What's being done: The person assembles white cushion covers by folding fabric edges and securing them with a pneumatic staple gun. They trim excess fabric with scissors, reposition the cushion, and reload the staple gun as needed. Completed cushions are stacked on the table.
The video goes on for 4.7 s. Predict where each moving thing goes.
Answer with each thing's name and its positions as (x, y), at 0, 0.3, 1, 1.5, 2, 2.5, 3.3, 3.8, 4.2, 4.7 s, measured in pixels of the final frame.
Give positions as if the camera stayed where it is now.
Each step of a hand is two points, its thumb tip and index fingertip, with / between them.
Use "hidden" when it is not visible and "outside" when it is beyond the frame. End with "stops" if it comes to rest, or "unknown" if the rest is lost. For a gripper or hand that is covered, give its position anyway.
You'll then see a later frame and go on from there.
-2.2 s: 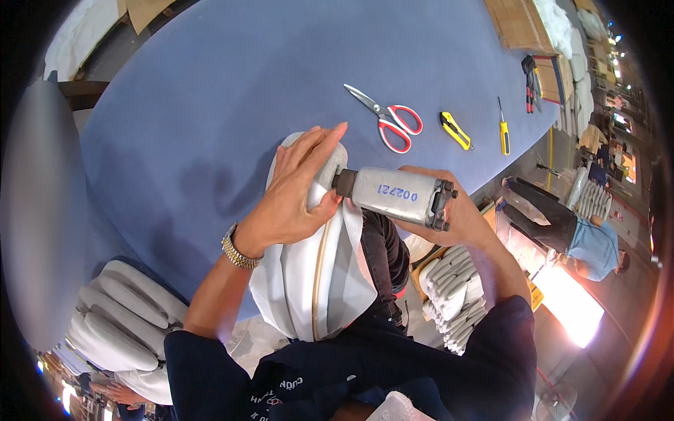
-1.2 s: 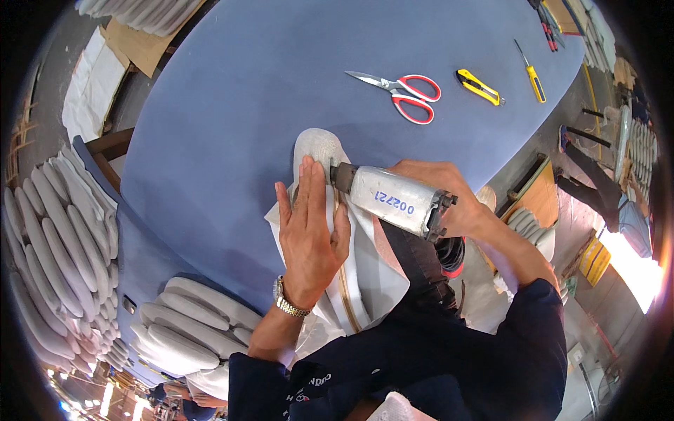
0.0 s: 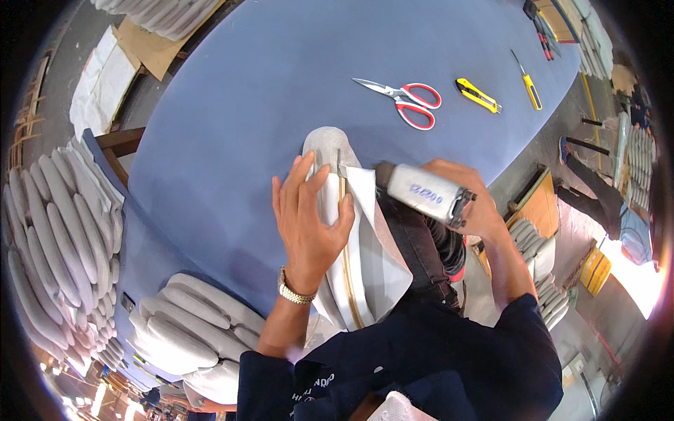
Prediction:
silver pneumatic staple gun: (423, 194) (457, 161) (448, 195) stops
red and white handled scissors: (400, 97) (400, 97) (400, 97) (400, 97) (422, 89) (367, 391) (295, 402) (297, 396) (297, 387) (294, 384)
light grey fabric-covered cushion: (345, 232) (348, 238) (348, 238) (312, 195) (306, 176) (306, 193) (312, 193) (318, 194) stops
left hand: (340, 200)/(325, 164) (350, 117)/(345, 99) (141, 379)/(186, 379) (220, 315)/(242, 300) (240, 308)/(252, 286) (289, 321)/(259, 310) (277, 311)/(278, 301) (283, 313)/(285, 304) stops
right hand: (430, 214)/(418, 177) (453, 182)/(462, 153) (427, 117)/(429, 96) (419, 87)/(413, 68) (412, 74)/(414, 47) (435, 192)/(413, 156) (337, 324)/(311, 292) (334, 321)/(314, 288) stops

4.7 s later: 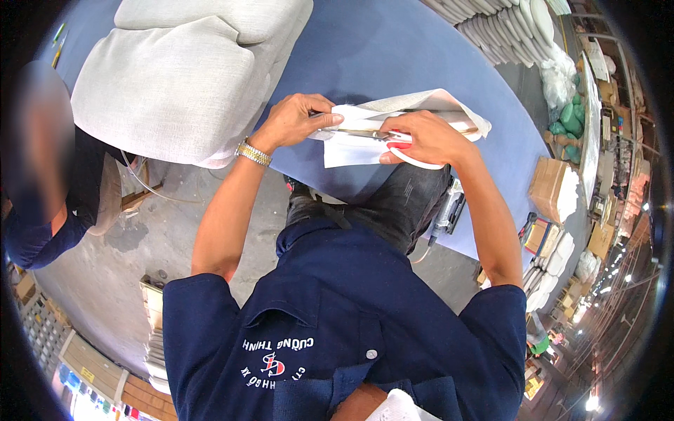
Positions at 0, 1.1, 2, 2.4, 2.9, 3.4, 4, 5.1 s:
red and white handled scissors: (383, 136) (378, 131) (374, 130) (373, 132) (379, 131) (372, 128) (371, 130) (476, 191)
light grey fabric-covered cushion: (398, 126) (397, 120) (396, 120) (396, 122) (397, 121) (396, 119) (397, 120) (390, 111)
left hand: (341, 120)/(333, 121) (341, 110)/(335, 110) (340, 110)/(337, 111) (339, 112)/(337, 112) (337, 106)/(332, 113) (337, 105)/(332, 113) (335, 106)/(326, 119) (321, 117)/(310, 94)
right hand: (383, 163)/(387, 135) (374, 159)/(386, 131) (366, 155)/(377, 129) (369, 152)/(375, 133) (373, 160)/(385, 131) (366, 155)/(377, 126) (367, 153)/(374, 128) (481, 178)/(489, 174)

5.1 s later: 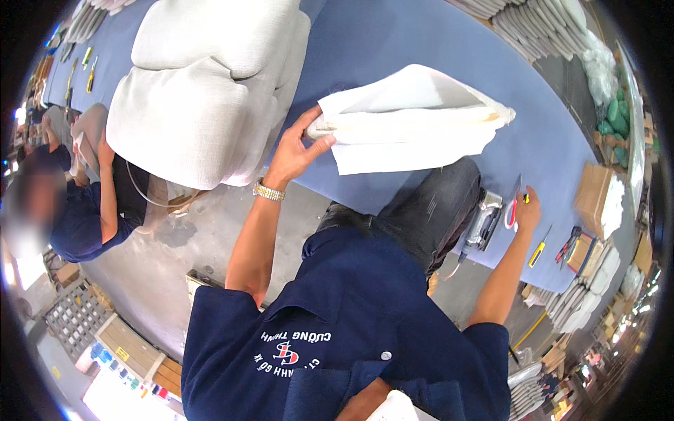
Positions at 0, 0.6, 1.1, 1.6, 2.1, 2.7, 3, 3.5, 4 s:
light grey fabric-covered cushion: (411, 121) (410, 119) (410, 118) (411, 116) (415, 106) (409, 130) (469, 73) (443, 129) (432, 124)
left hand: (332, 134)/(324, 110) (339, 134)/(333, 104) (344, 131)/(344, 104) (342, 127)/(338, 101) (363, 112)/(351, 105) (342, 154)/(352, 160) (369, 159)/(354, 126) (381, 140)/(381, 99) (387, 147)/(391, 102)
right hand: (519, 190)/(528, 185) (343, 115)/(344, 106) (340, 119)/(340, 107) (376, 119)/(373, 116) (437, 155)/(440, 148) (434, 139)/(442, 132) (482, 135)/(510, 100) (481, 118)/(479, 90) (467, 132)/(478, 136)

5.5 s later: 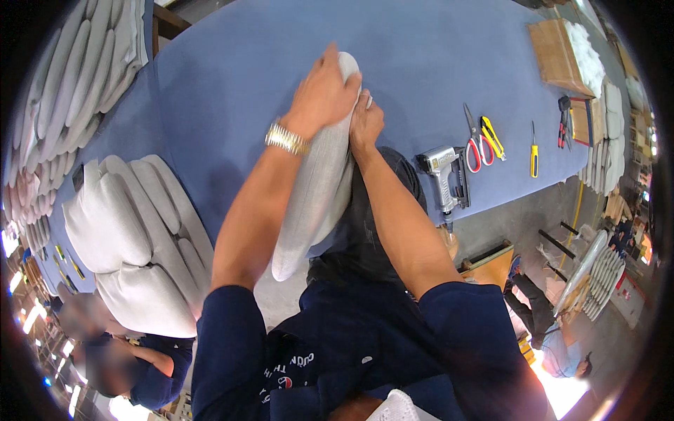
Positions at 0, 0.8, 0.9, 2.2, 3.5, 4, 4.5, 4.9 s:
light grey fabric-covered cushion: (318, 168) (292, 169) (289, 169) (295, 150) (295, 148) (290, 151) (295, 155) (297, 147)
left hand: (359, 76)/(326, 45) (301, 247)/(256, 227) (300, 246)/(255, 227) (312, 247)/(269, 224) (298, 208)/(252, 179) (286, 146)/(239, 116) (296, 230)/(257, 206) (307, 220)/(268, 191)
right hand: (366, 90)/(361, 101) (309, 127)/(314, 125) (310, 125)/(314, 125) (327, 112)/(325, 126) (327, 135)/(324, 153) (324, 132)/(325, 149) (330, 128)/(330, 122) (326, 114)/(325, 111)

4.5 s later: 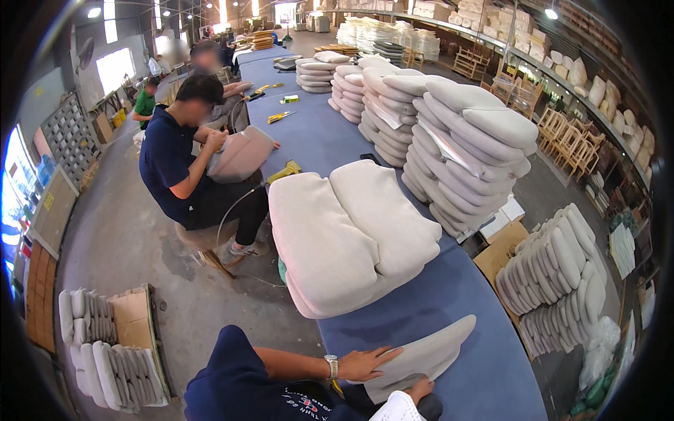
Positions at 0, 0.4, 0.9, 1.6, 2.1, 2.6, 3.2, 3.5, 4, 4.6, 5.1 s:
left hand: (384, 375)/(404, 348) (398, 380)/(425, 355) (437, 368)/(456, 339) (429, 363)/(449, 336) (384, 379)/(403, 355) (394, 377)/(420, 354) (436, 366)/(459, 335) (416, 370)/(437, 347) (385, 384)/(407, 360) (413, 376)/(436, 347) (446, 360)/(465, 334)
right hand: (429, 374)/(428, 372) (436, 368)/(432, 367) (443, 365)/(429, 362) (446, 363)/(427, 361) (438, 368)/(424, 368) (434, 367)/(416, 367) (434, 366)/(417, 368) (438, 366)/(419, 368) (427, 375)/(416, 373) (424, 373)/(408, 372) (421, 371)/(408, 373)

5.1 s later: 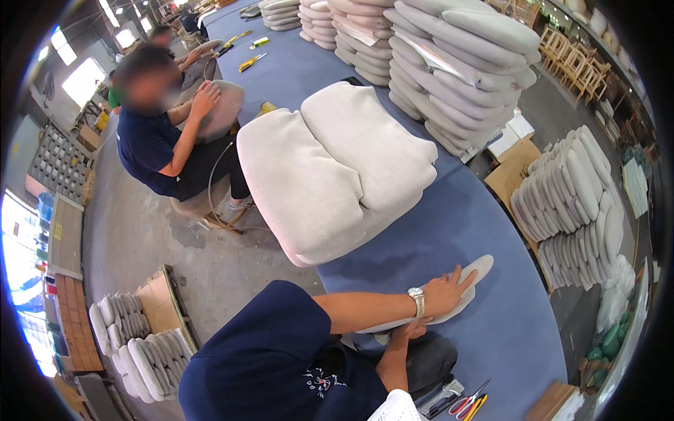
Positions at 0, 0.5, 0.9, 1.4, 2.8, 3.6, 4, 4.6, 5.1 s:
light grey fabric-covered cushion: (430, 298) (427, 301) (427, 297) (423, 299) (428, 303) (438, 333) (428, 336) (423, 342) (442, 346)
left hand: (455, 301)/(473, 271) (390, 326)/(409, 295) (435, 307)/(448, 272) (470, 282)/(470, 254) (375, 337)/(385, 303) (385, 307)/(384, 315) (382, 321)/(383, 303) outside (487, 385)/(515, 386)
right hand: (432, 312)/(419, 312) (450, 308)/(436, 310) (458, 298)/(440, 300) (456, 299)/(437, 302) (454, 308)/(443, 312) (473, 331)/(467, 334) (440, 357)/(431, 363) (424, 356)/(412, 363) (405, 354)/(393, 368)

